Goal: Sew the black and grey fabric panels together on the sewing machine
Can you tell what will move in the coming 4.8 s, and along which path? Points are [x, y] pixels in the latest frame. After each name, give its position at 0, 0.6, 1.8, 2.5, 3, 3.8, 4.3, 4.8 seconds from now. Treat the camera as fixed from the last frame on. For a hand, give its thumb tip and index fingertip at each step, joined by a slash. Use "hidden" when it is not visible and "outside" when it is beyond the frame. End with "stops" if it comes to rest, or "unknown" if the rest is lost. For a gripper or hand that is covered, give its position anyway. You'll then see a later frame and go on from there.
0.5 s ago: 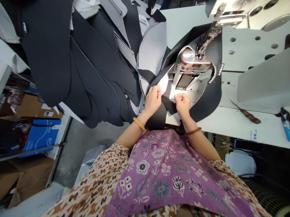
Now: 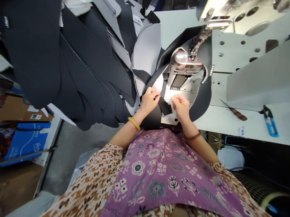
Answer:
blue-handled thread snips: [270, 121] [276, 119] [202, 126] [287, 129] hidden hidden hidden hidden
black and grey fabric panel: [153, 115] [151, 98] [149, 93] [149, 93] [149, 93] [99, 68] [161, 106] [156, 111]
left hand: [157, 96]/[159, 95] [164, 108]/[165, 109] [182, 130]/[193, 127] [146, 33]/[148, 28] outside unknown
right hand: [170, 99]/[172, 103] [280, 122]/[269, 118] [192, 128]/[192, 134] [279, 122]/[283, 120] unknown

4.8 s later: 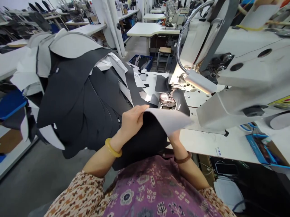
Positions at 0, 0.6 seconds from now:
black and grey fabric panel: [150, 134] [146, 121]
left hand: [142, 111]/[149, 108] [146, 91]/[141, 96]
right hand: [162, 117]/[164, 113] [160, 117]/[157, 110]

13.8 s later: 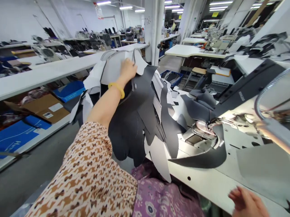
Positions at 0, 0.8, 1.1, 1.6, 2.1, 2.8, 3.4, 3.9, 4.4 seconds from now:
black and grey fabric panel: [129, 87] [167, 147] [175, 156] [186, 143] [196, 151] stops
left hand: [138, 67]/[136, 70] [165, 154]/[175, 145] [176, 143]/[183, 142] [192, 121]/[181, 121] [192, 119]/[184, 125] [205, 144]/[212, 133] [204, 138]/[212, 131] [203, 136]/[212, 132] [203, 135]/[212, 133]
right hand: [230, 182]/[232, 184] [160, 157]/[159, 157] [193, 143]/[195, 141] [201, 151]/[203, 154] [218, 142]/[217, 141] [218, 137]/[224, 139] [224, 131]/[229, 136] [224, 130]/[227, 133] [223, 130]/[227, 133]

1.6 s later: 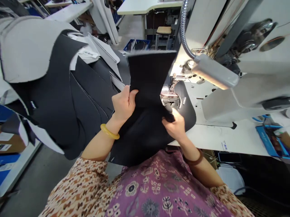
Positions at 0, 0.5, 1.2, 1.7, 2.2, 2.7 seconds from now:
black and grey fabric panel: [145, 118] [160, 120] [162, 120] stops
left hand: [138, 92]/[135, 97] [151, 90]/[146, 99] [169, 109]/[172, 96] [168, 104]/[173, 95] [167, 102]/[173, 95] [166, 101]/[173, 96]
right hand: [162, 118]/[165, 120] [174, 103]/[175, 103] [176, 99]/[182, 98] [181, 90]/[186, 93] stops

